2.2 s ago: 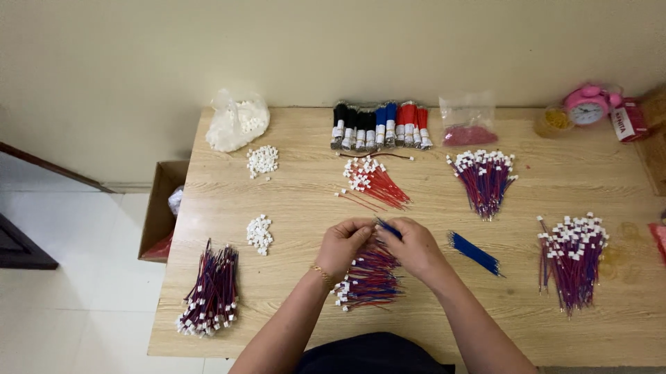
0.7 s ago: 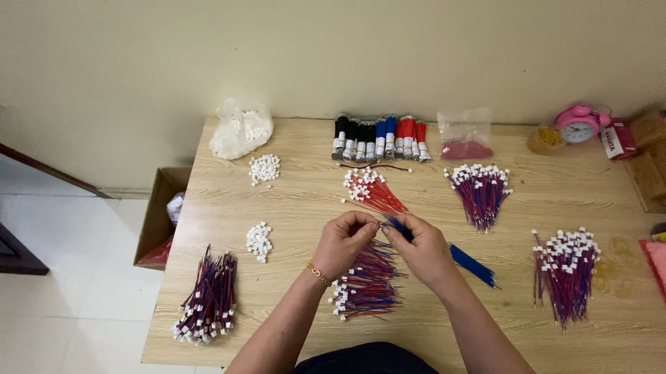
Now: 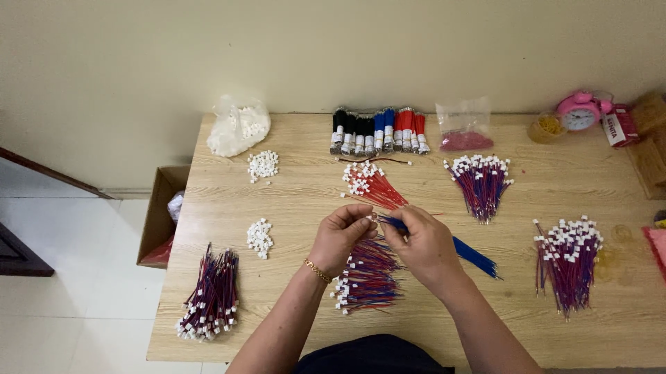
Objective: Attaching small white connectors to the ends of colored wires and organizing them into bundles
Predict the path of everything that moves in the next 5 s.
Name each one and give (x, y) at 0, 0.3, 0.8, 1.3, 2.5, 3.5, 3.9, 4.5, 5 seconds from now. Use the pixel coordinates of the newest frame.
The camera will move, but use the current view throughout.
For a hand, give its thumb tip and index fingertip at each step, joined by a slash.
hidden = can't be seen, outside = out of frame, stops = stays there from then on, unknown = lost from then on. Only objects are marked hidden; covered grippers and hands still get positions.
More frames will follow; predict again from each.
red wire with white connector: (399, 216) (397, 216) (388, 222) (387, 222) (386, 224) (383, 227) stops
right hand: (384, 226)/(388, 219) (386, 228)/(388, 222) (390, 227)/(392, 220) (389, 231)/(392, 223) (388, 236)/(391, 227) (386, 232)/(392, 227) (385, 229)/(389, 225) (385, 229)/(389, 228) (386, 231)/(391, 232)

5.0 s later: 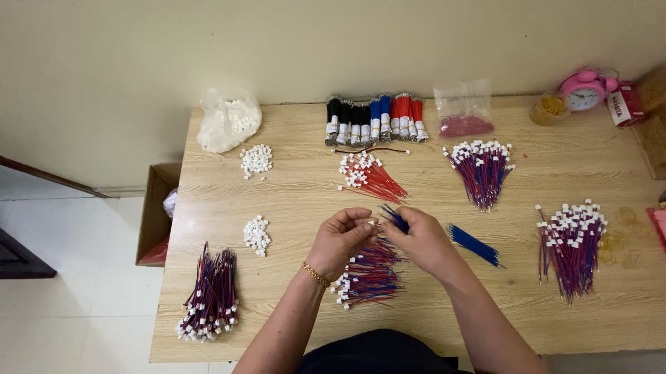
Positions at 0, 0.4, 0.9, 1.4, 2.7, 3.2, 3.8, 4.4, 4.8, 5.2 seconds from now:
bunch of blue wires: (398, 220) (392, 231) (386, 243) (434, 213) (409, 224) (422, 235) (446, 236) (419, 237) (419, 234) (413, 232)
red wire with white connector: (380, 224) (378, 233) (374, 243) (375, 239) hidden hidden hidden hidden hidden hidden
red wire with white connector: (361, 193) (361, 193) (361, 193) (361, 193) (394, 218) (397, 225) (408, 223) (393, 228) stops
left hand: (370, 226)/(369, 215) (370, 233)/(369, 221) (367, 245)/(366, 236) (363, 248)/(363, 239) (392, 226)/(390, 221) (393, 227)/(391, 228) (395, 231)/(392, 222) (380, 232)/(383, 223) stops
right hand: (384, 228)/(390, 228) (378, 237)/(386, 234) (374, 248)/(380, 247) (431, 218)/(426, 224) (411, 231)/(408, 231) (407, 240)/(404, 234) (430, 238)/(430, 233) (406, 240)/(409, 235) stops

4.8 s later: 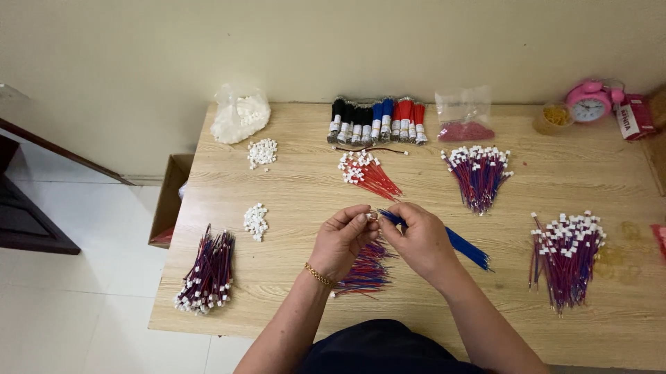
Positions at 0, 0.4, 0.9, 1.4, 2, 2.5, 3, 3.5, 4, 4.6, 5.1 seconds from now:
bunch of blue wires: (393, 218) (389, 216) (389, 214) (388, 212) (394, 195) (399, 194) (392, 199) (385, 212) (404, 224) (410, 223) (400, 224)
red wire with white connector: (379, 216) (377, 216) (379, 214) (377, 213) (362, 223) hidden hidden hidden hidden hidden hidden
red wire with white connector: hidden hidden hidden hidden hidden hidden (369, 190) (373, 205) (387, 219) (391, 220) (381, 221)
left hand: (363, 217)/(367, 209) (362, 215)/(367, 209) (366, 213)/(370, 206) (368, 214)/(371, 210) (352, 223)/(352, 221) (351, 183)/(346, 178) (350, 187)/(345, 185) (360, 205)/(361, 197) (370, 218)/(374, 218) (369, 214)/(380, 213) (364, 212)/(376, 211)
right hand: (382, 221)/(385, 220) (380, 220)/(383, 220) (382, 215)/(387, 216) (380, 213)/(385, 215) (391, 198)/(385, 197) (397, 198)/(397, 202) (389, 202)/(388, 207) (375, 215)/(373, 213) (387, 225)/(385, 223) (395, 222)/(398, 220) (387, 225)/(390, 223)

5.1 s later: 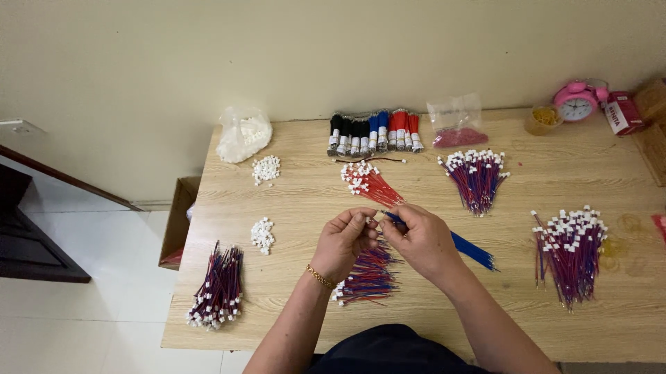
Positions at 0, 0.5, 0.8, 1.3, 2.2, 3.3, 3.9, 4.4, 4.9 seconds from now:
bunch of blue wires: (396, 221) (389, 219) (389, 219) (381, 224) (405, 204) (390, 225) (396, 226) (391, 226) (383, 227)
red wire with white connector: hidden hidden hidden hidden (372, 200) (378, 223) (380, 226) (375, 224) (370, 225)
left hand: (362, 214)/(374, 213) (360, 215)/(371, 213) (361, 216)/(370, 214) (361, 223)/(366, 221) (359, 199)/(354, 196) (372, 225)/(372, 222) (363, 225)/(369, 219) (361, 222)/(367, 216) (364, 227)/(368, 222)
right hand: (384, 224)/(386, 222) (377, 223)/(384, 224) (377, 224)/(380, 224) (369, 226)/(375, 230) (401, 207)/(401, 210) (379, 229)/(378, 225) (381, 228)/(381, 226) (376, 231)/(378, 229) (371, 227)/(374, 227)

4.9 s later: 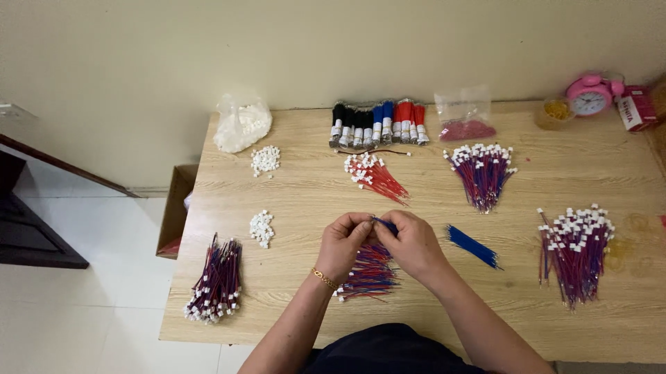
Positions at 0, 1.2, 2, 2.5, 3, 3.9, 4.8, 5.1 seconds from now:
bunch of blue wires: (388, 225) (399, 203) (399, 232) (402, 237) (395, 233) (393, 226) (385, 218) (398, 210)
red wire with white connector: hidden (373, 192) (382, 226) (386, 228) (379, 231) (378, 224) (372, 217) (374, 223)
left hand: (368, 224)/(371, 219) (358, 193)/(354, 194) (371, 228)/(372, 226) (368, 231)/(373, 226) (365, 229)/(369, 220) (364, 225)/(367, 216) (365, 220)/(368, 213) (362, 223)/(363, 217)
right hand: (376, 226)/(379, 226) (387, 199)/(386, 206) (386, 231)/(384, 228) (388, 237)/(388, 233) (382, 234)/(385, 234) (384, 226)/(387, 228) (374, 218)/(379, 220) (389, 213)/(387, 212)

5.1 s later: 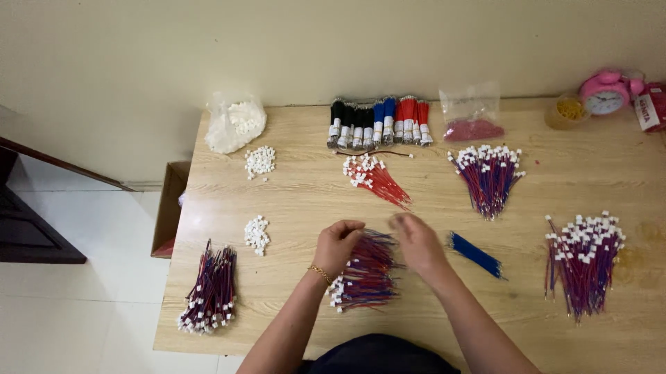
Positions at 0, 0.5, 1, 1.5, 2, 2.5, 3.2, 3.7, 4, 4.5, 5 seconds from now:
bunch of blue wires: (402, 224) (414, 209) (411, 210) (405, 225) (411, 252) (414, 259) (402, 252) (395, 244) (387, 243) (404, 211) (392, 218)
red wire with white connector: hidden (381, 191) (380, 193) (395, 212) (392, 244) (397, 245) (388, 240) (384, 233) (371, 233) hidden hidden
left hand: (363, 233)/(363, 226) (363, 188)/(363, 182) (365, 188)/(363, 185) (379, 219)/(377, 213) (376, 242)/(379, 243) (371, 236)/(381, 239) (368, 231)/(378, 236) (370, 230)/(379, 234) (370, 233)/(373, 239) (352, 209)/(349, 198) (359, 215)/(359, 209)
right hand: (392, 228)/(390, 225) (414, 214)/(414, 219) (404, 211)/(401, 206) (396, 223)/(393, 221) (390, 253)/(392, 247) (392, 263)/(393, 256) (385, 254)/(389, 254) (383, 245)/(388, 248) (377, 246)/(380, 243) (401, 214)/(403, 213) (388, 218)/(387, 215)

